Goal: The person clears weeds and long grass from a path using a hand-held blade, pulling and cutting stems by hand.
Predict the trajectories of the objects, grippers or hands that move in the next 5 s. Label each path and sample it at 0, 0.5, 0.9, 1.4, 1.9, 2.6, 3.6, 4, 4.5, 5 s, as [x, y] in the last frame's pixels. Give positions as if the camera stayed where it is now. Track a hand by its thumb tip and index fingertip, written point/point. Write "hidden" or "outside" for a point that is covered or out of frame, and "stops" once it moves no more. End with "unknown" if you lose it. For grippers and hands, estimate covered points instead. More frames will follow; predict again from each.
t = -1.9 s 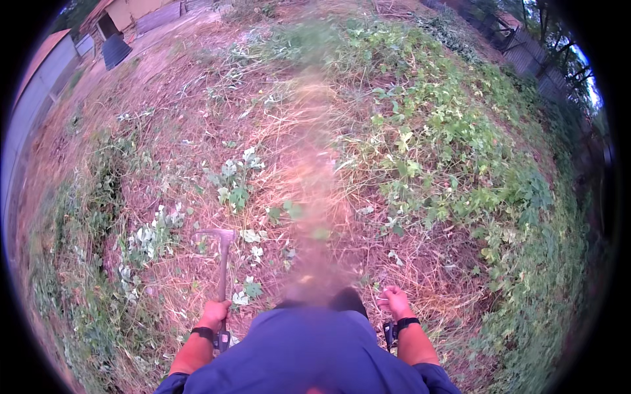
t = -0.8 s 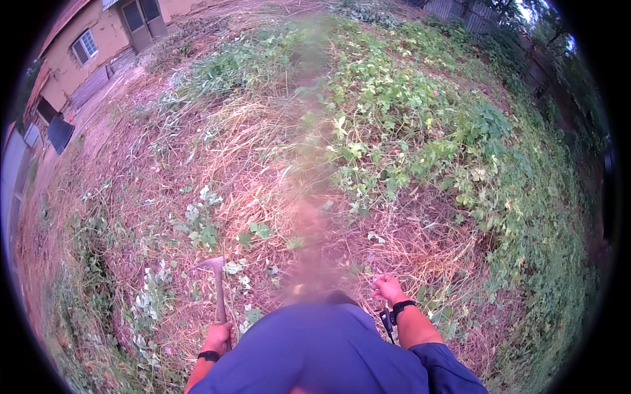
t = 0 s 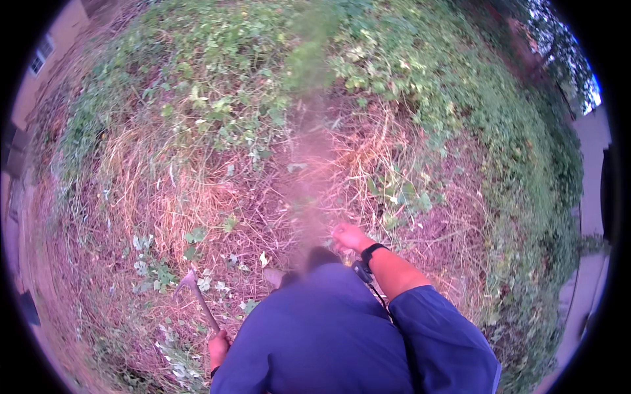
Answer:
long-handled sickle: [201, 301] [224, 268] [269, 242] [344, 189] [438, 174] [441, 199] [422, 111] [417, 104] [381, 66] [418, 151]
left hand: [224, 330]/[227, 336] [234, 302]/[235, 308] [270, 274]/[270, 282] [339, 237]/[335, 241] [414, 209]/[408, 200] [311, 168]/[308, 175] [348, 144]/[342, 150] [334, 155]/[329, 161] [313, 142]/[309, 150] [295, 143]/[293, 150]
right hand: [333, 234]/[335, 231] [366, 247]/[364, 246] [395, 263]/[394, 262] [400, 241]/[394, 240] [411, 191]/[398, 191] [430, 209]/[431, 212] [419, 126]/[421, 130] [421, 131]/[424, 136] [391, 88]/[395, 90] [428, 172]/[433, 177]

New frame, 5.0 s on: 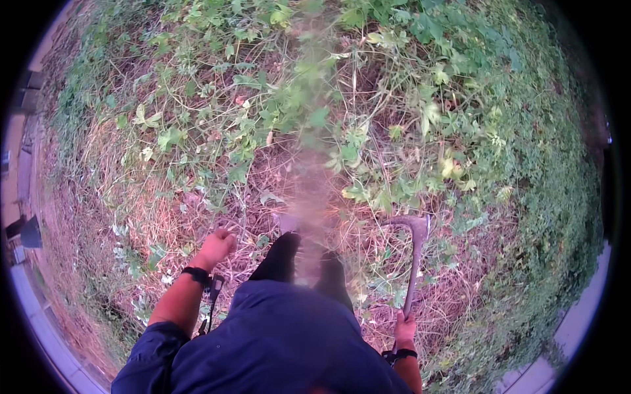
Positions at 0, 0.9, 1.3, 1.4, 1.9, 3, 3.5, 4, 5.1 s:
long-handled sickle: [414, 271] [400, 272] [409, 264] [419, 255] [421, 187] [349, 190] [350, 247] [360, 265] [417, 243]
thin leafy vine strand: [308, 123] [349, 135] [343, 143] [338, 141] [187, 198] [220, 199] [236, 124] [235, 106] [248, 227]
left hand: [234, 236]/[233, 238] [362, 158]/[359, 164] [341, 168]/[345, 170] [320, 180]/[323, 181] [161, 278]/[166, 280] [181, 242]/[180, 243] [261, 141]/[263, 142] [239, 127]/[244, 125] [251, 272]/[256, 266]
right hand: [400, 312]/[403, 316] [383, 325]/[387, 328] [391, 316]/[393, 320] [399, 307]/[399, 313] [400, 258]/[402, 265] [371, 259]/[380, 264] [360, 320]/[367, 324] [365, 335]/[370, 332] [407, 296]/[408, 300]

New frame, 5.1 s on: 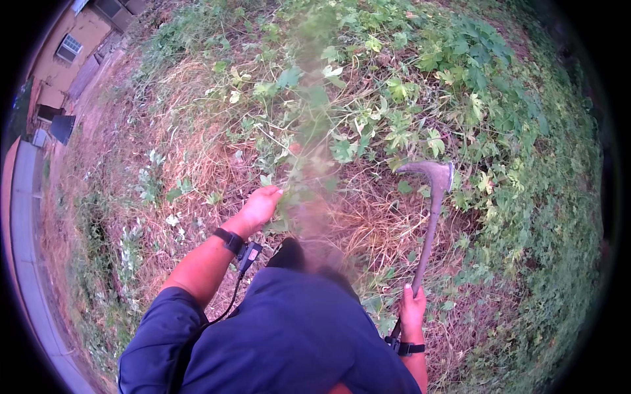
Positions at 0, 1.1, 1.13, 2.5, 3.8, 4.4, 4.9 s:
long-handled sickle: [431, 230] [337, 159] [337, 157] [381, 130] [377, 172] [327, 214] [391, 176]
thin leafy vine strand: [301, 153] [178, 188] [177, 188] [235, 106] hidden hidden hidden
bunch of broad-leaved vines: hidden [245, 128] [245, 128] [324, 91] [298, 109] [228, 142] [256, 161]
left hand: [281, 194]/[287, 194] [132, 262]/[136, 264] [131, 262]/[136, 264] [336, 115]/[335, 103] [318, 141]/[316, 143] [246, 189]/[245, 186] [250, 200]/[243, 197]
right hand: [408, 285]/[408, 292] [322, 204]/[324, 215] [322, 202]/[324, 212] [374, 171]/[379, 179] [365, 218]/[371, 226] [301, 277]/[305, 284] [363, 208]/[367, 217]

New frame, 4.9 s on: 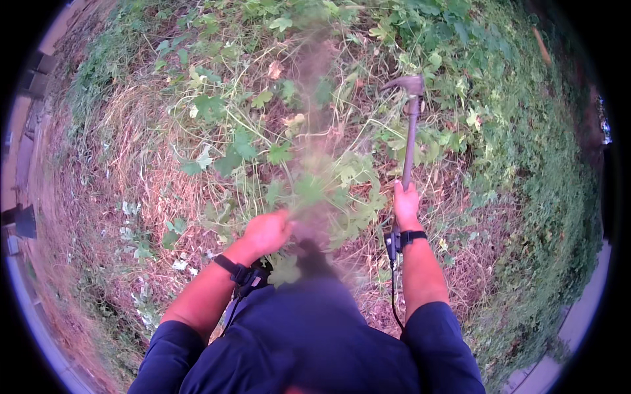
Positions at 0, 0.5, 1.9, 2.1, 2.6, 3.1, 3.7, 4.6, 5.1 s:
long-handled sickle: [410, 143] [405, 180] [306, 195] [302, 182] [351, 291] [251, 350] [165, 288] [134, 233] [129, 269]
bunch of broad-leaved vines: [301, 182] [298, 187] [169, 283] [166, 286] [169, 294] [126, 304] [93, 301] [104, 356] [110, 337]
left hand: [294, 223]/[282, 222] [282, 224]/[272, 224] [179, 284]/[171, 281] [182, 285]/[172, 281] [186, 284]/[179, 279] [137, 267]/[131, 261] [88, 343]/[88, 341] [101, 376]/[104, 376] [97, 334]/[104, 333]
right hand: [396, 181]/[399, 187] [393, 217]/[399, 219] [305, 246]/[315, 244] [309, 229]/[317, 230] [332, 326]/[339, 327] [247, 386]/[253, 387] [180, 316]/[187, 321] [132, 248]/[139, 247] [135, 287]/[138, 290]

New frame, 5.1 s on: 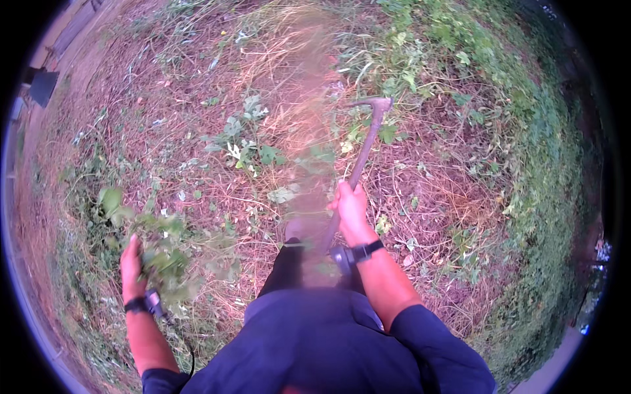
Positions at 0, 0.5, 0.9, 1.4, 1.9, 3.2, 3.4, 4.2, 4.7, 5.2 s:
long-handled sickle: [364, 155] [366, 144] [380, 168] [425, 157] [442, 150] [406, 154] [406, 159] [426, 182] [432, 200] [446, 219]
bunch of broad-leaved vines: [173, 251] [343, 165] [334, 170] [57, 282] hidden hidden hidden hidden hidden hidden
bunch of weeds and long grass: hidden hidden hidden hidden [348, 79] [409, 79] [406, 83] [403, 92] [414, 112] [408, 113]
left hand: [134, 237]/[145, 240] [366, 196]/[363, 187] [351, 200]/[357, 188] [53, 340]/[56, 338] [176, 282]/[178, 284] [414, 94]/[399, 82] [412, 100]/[400, 87] [412, 95]/[402, 97] [432, 116]/[419, 121] [424, 111]/[409, 111]
right hand: [342, 181]/[342, 187] [348, 209]/[348, 202] [363, 215]/[361, 213] [408, 192]/[408, 192] [427, 173]/[424, 176] [414, 194]/[412, 201] [414, 197]/[413, 205] [426, 221]/[426, 227] [427, 243]/[427, 248] [430, 255]/[430, 260]

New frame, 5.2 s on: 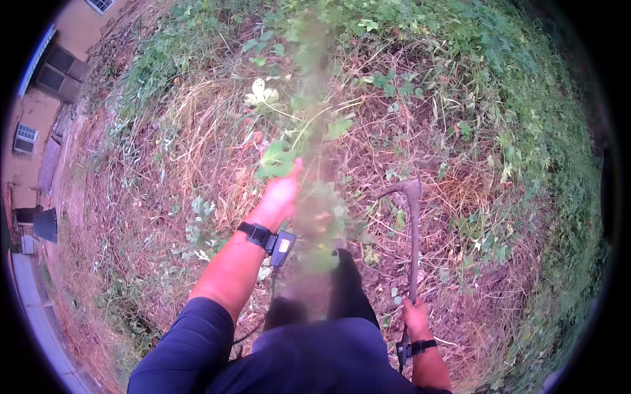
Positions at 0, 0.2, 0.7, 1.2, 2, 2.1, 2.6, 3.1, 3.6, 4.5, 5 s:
long-handled sickle: [414, 246] [420, 273] [398, 264] [386, 242] [383, 288] [378, 296] [324, 307] [245, 299] [255, 303] [207, 351] [188, 338]
bunch of weeds and long grass: [306, 158] [279, 178] [256, 200] [267, 214] [234, 245] [220, 263] [120, 364] outside outside outside hidden
loose leafy stem: hidden hidden hidden hidden hidden hidden hidden [161, 323] [161, 323] [161, 323] [132, 367]
left hand: [299, 162]/[294, 164] [267, 190]/[263, 183] [252, 217]/[254, 212] [272, 225]/[279, 227] [230, 253]/[238, 267] [198, 269]/[207, 284] outside outside [228, 393]/[231, 392] [217, 368]/[205, 371] outside
right hand: [404, 297]/[406, 301] [403, 315]/[405, 319] [385, 322]/[388, 327] [381, 298]/[385, 303] [368, 328]/[369, 333] [362, 334]/[364, 338] [323, 337]/[326, 341] [263, 323]/[267, 328] [259, 317]/[262, 320] [233, 376]/[236, 376] [215, 364]/[221, 363]

